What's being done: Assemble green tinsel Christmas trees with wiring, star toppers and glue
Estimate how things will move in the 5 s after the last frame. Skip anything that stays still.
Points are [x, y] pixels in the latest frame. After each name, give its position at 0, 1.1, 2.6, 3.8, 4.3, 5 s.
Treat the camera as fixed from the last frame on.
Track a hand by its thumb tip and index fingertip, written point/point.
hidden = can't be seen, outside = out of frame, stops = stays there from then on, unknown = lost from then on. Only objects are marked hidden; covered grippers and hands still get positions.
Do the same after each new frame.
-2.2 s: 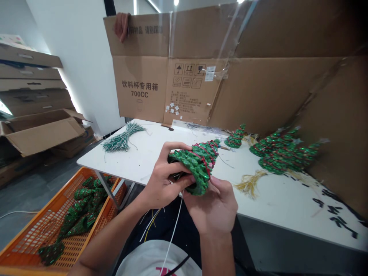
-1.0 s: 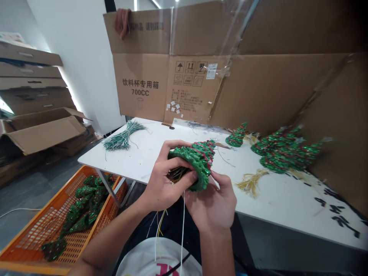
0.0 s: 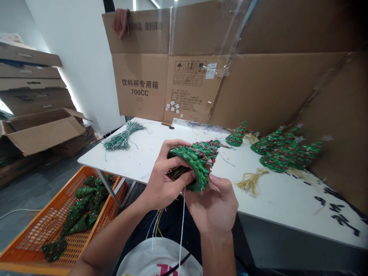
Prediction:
green Christmas tree with wires and star: [196, 161] [198, 161] [197, 161] [213, 161] [229, 163] [212, 162]
left hand: [196, 172]/[196, 172] [195, 172]/[195, 171] [191, 170]/[197, 175] [197, 174]/[202, 171] [201, 178]/[206, 170] [193, 174]/[199, 174]
right hand: [208, 172]/[204, 153] [205, 172]/[202, 151] [207, 174]/[202, 158] [201, 179]/[219, 151] [194, 181]/[237, 154] [206, 178]/[216, 151]

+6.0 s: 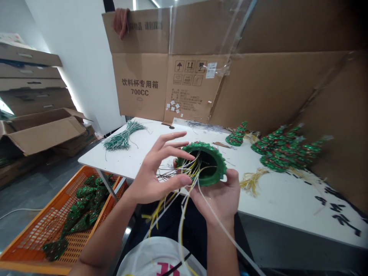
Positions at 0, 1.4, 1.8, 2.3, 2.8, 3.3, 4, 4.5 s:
green Christmas tree with wires and star: [201, 163] [205, 165] [200, 165] [179, 153] [161, 141] [151, 136] [147, 130] [149, 131]
white hot glue gun: hidden hidden hidden [180, 169] [177, 166] [204, 157] [191, 166] [186, 166]
left hand: [194, 180]/[195, 161] [195, 204]/[198, 143] [196, 181]/[192, 141] unknown
right hand: [218, 164]/[208, 151] [224, 168]/[198, 150] [223, 167]/[195, 152] [188, 157]/[190, 156] [178, 169]/[182, 163] [200, 155]/[197, 155] [180, 168]/[179, 165] [177, 166]/[178, 170]

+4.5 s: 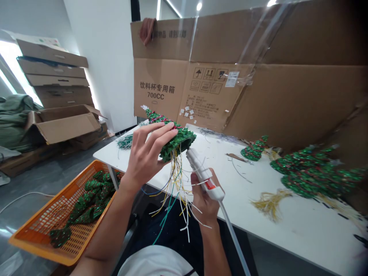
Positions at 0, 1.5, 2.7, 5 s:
green Christmas tree with wires and star: [171, 136] [171, 136] [171, 136] [154, 129]
white hot glue gun: [205, 176] [204, 177] [200, 177] [217, 169]
left hand: [177, 150]/[179, 131] [175, 150]/[182, 130] [176, 149]/[181, 131] [168, 141]/[142, 117]
right hand: [194, 175]/[194, 179] [193, 176]/[195, 185] [192, 176]/[195, 189] [211, 165]/[207, 167]

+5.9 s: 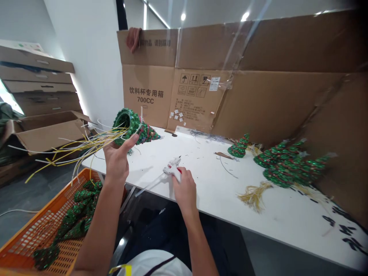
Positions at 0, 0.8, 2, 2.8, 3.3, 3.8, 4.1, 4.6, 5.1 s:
green Christmas tree with wires and star: [133, 129] [142, 134] [198, 158] [185, 143] [185, 124] [174, 125] [171, 132] [170, 133] [170, 129]
white hot glue gun: [174, 169] [173, 174] [176, 183] stops
left hand: [139, 134]/[130, 134] [137, 132]/[134, 135] [184, 152]/[192, 153] [163, 137]/[167, 140] [170, 123]/[166, 125] unknown
right hand: [175, 175]/[176, 170] [171, 180]/[176, 176] [214, 160]/[204, 153] [198, 142]/[197, 144] [193, 119]/[193, 121] [175, 123]/[175, 119] [172, 127]/[171, 124] [171, 127]/[170, 125] [172, 127]/[174, 124]

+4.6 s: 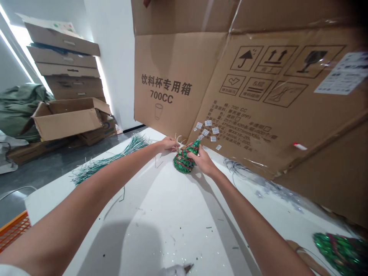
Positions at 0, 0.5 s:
left hand: [182, 142]/[180, 143] [169, 138]/[167, 137]

